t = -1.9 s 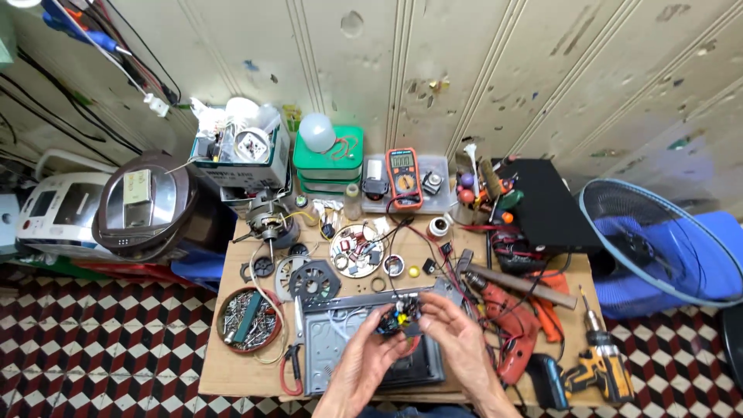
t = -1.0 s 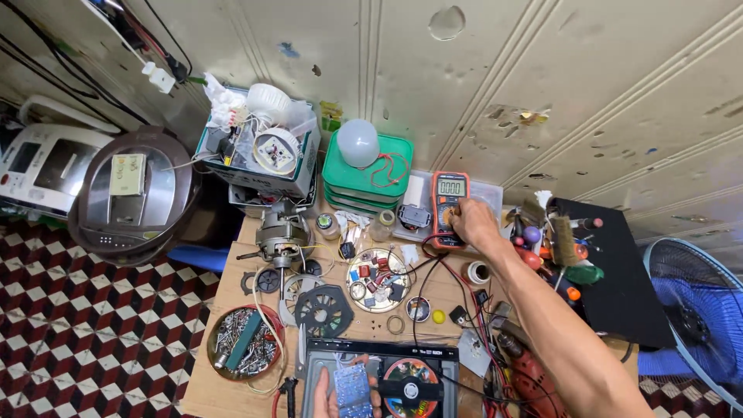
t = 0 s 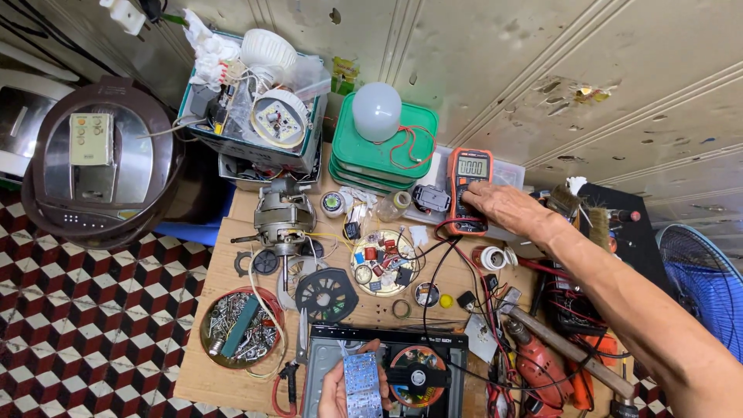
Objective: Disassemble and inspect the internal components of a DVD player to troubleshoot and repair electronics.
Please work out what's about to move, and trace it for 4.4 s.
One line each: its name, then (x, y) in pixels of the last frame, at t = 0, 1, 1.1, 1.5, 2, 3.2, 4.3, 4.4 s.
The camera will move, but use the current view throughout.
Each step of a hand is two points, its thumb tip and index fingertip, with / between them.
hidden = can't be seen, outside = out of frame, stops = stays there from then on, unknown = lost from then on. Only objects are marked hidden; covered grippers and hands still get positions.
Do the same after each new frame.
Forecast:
small blue circuit board: (361, 384) (422, 346) (436, 353) (414, 330) (365, 369) (494, 360) (484, 410) (482, 401)
red multimeter probe: hidden hidden hidden hidden (475, 269) (516, 328) (507, 385) (507, 379)
left hand: (340, 360)/(374, 342) (423, 319)/(443, 320) (441, 325)/(465, 330) (434, 317)/(434, 309) (386, 351)/(378, 353) (507, 342)/(515, 331) (499, 392)/(506, 371) (497, 384)/(504, 362)
right hand: (480, 207)/(472, 201) (451, 342)/(439, 333) (451, 371)/(442, 362) (485, 388)/(478, 378) (460, 279)/(473, 259) (575, 346)/(537, 362) (515, 355)/(498, 359) (517, 355)/(489, 368)

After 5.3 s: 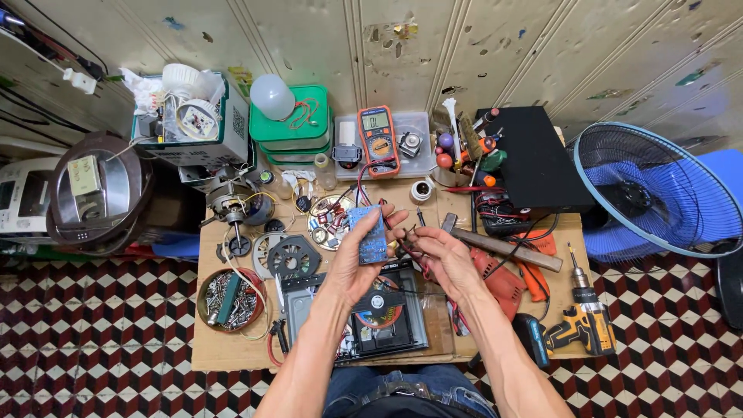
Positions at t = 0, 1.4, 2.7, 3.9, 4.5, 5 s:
small blue circuit board: (368, 236) (394, 262) (341, 259) (300, 220) (343, 250) (345, 319)
red multimeter probe: (401, 243) (413, 260) (371, 261) (337, 215) outside (636, 303)
black multimeter probe: (411, 250) (424, 253) hidden hidden outside (588, 259)
left hand: (373, 213)/(391, 209) (409, 246)/(424, 251) (330, 234)/(361, 220) (283, 195)/(320, 187) (342, 229)/(359, 231) (320, 300)/(357, 292)
right hand: (421, 243)/(415, 235) (433, 243)/(430, 234) (459, 265)/(450, 293) (487, 296)/(471, 286) (732, 264)/(739, 260) (587, 278)/(585, 259)

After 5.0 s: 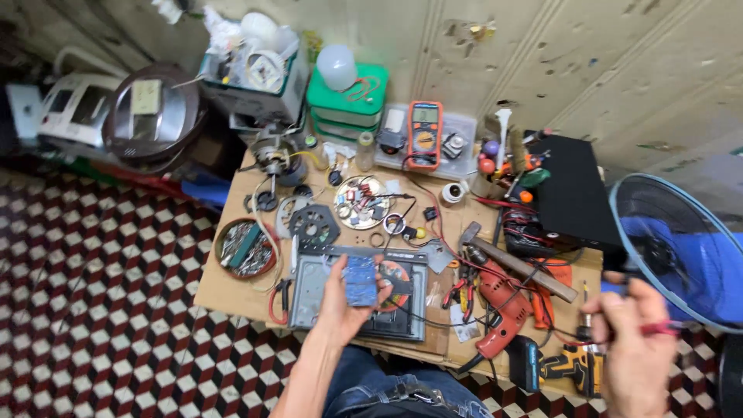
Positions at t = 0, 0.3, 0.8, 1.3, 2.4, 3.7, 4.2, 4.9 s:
small blue circuit board: (361, 281) (397, 297) (433, 317) (437, 327) (445, 293) (446, 292) (471, 306) (481, 309)
red multimeter probe: (656, 330) (502, 313) (513, 324) (499, 309) (513, 303) (486, 299) (490, 293) (513, 291)
black multimeter probe: (618, 279) (469, 295) (495, 310) (478, 297) (494, 291) (472, 291) (483, 288) (499, 283)
left hand: (343, 257)/(379, 259) (365, 275)/(402, 269) (407, 297)/(440, 285) (431, 307)/(447, 315) (427, 321)/(412, 280) (448, 324)/(423, 288) (480, 343)/(471, 319) (479, 353)/(474, 332)
right hand: (613, 296)/(614, 280) (476, 306)/(466, 297) (483, 319)/(476, 311) (465, 315)/(463, 303) (481, 297)/(481, 296) (464, 302)/(461, 303) (476, 300)/(466, 305) (498, 291)/(467, 285)

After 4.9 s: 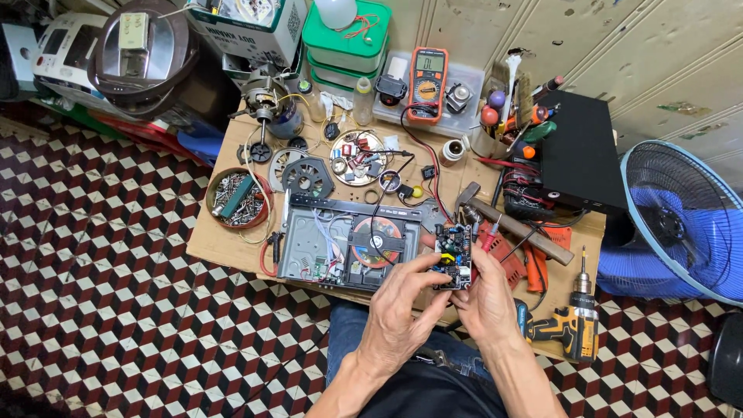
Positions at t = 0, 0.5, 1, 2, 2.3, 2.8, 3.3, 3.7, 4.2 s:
small blue circuit board: (453, 255) (445, 249) (414, 241) (416, 250) (424, 257) (432, 264) (441, 267) stops
red multimeter probe: (489, 240) (488, 246) (472, 255) (477, 261) (473, 258) (475, 259) (490, 263) stops
black multimeter probe: (475, 232) (474, 238) (454, 250) (460, 255) (459, 253) hidden hidden hidden hidden
left hand: (445, 297)/(440, 274) (437, 287)/(433, 258) (384, 258)/(389, 241) (384, 264)/(394, 252) (396, 269)/(399, 253) (412, 294)/(402, 256) (416, 299)/(405, 264) stops
right hand: (474, 240)/(443, 235) (469, 236)/(444, 232) (462, 259)/(453, 261) (450, 260)/(450, 247) (453, 258)/(449, 259) (456, 258)/(445, 241) (463, 270)/(463, 236) stops

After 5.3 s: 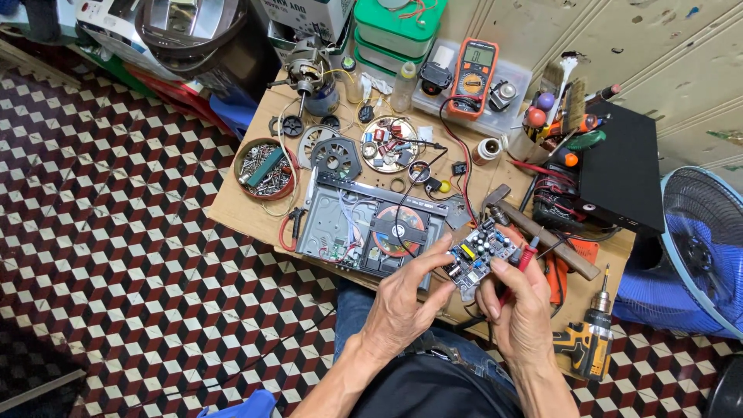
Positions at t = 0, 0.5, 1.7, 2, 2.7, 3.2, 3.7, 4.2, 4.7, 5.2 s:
small blue circuit board: (478, 257) (478, 256) (449, 239) stops
red multimeter probe: (525, 259) (526, 259) (491, 258) (474, 264) (453, 265) stops
black multimeter probe: hidden hidden (482, 283) (462, 263) (438, 264) stops
left hand: (453, 289)/(447, 256) (452, 289)/(455, 258) (423, 252)/(423, 243) (424, 251)/(425, 244) (423, 253)/(428, 244) (420, 251)/(427, 244) (420, 253)/(426, 245) (424, 255)/(430, 246) (428, 253)/(426, 241) (426, 253)/(427, 239)
right hand: (499, 261)/(492, 229) (500, 264)/(491, 229) (483, 260)/(470, 261) (464, 272)/(457, 257) (445, 275)/(444, 262) (450, 270)/(443, 259) (448, 273)/(444, 263) (447, 275)/(441, 264) (445, 273)/(444, 260) (446, 272)/(445, 258)

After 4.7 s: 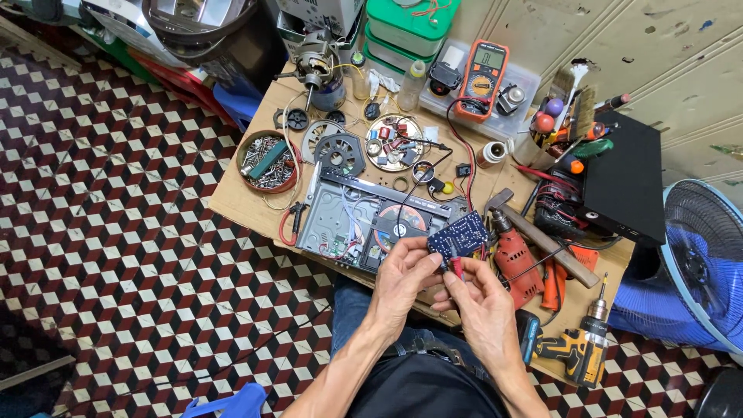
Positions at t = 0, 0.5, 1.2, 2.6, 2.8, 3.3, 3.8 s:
small blue circuit board: (459, 238) (458, 237) (446, 235) (463, 254) (459, 255) stops
red multimeter probe: (456, 267) (456, 265) (461, 270) (516, 256) (504, 259) stops
black multimeter probe: (443, 266) (443, 265) (446, 282) (457, 304) (454, 304) stops
left hand: (435, 256)/(432, 244) (434, 256)/(434, 241) (429, 254)/(423, 241) (442, 267)/(440, 256) (438, 268)/(436, 256) stops
right hand: (450, 277)/(449, 264) (451, 276)/(450, 261) (454, 279)/(449, 271) (489, 255)/(491, 246) (479, 261)/(481, 253) (472, 261)/(474, 252) (471, 261)/(474, 251)

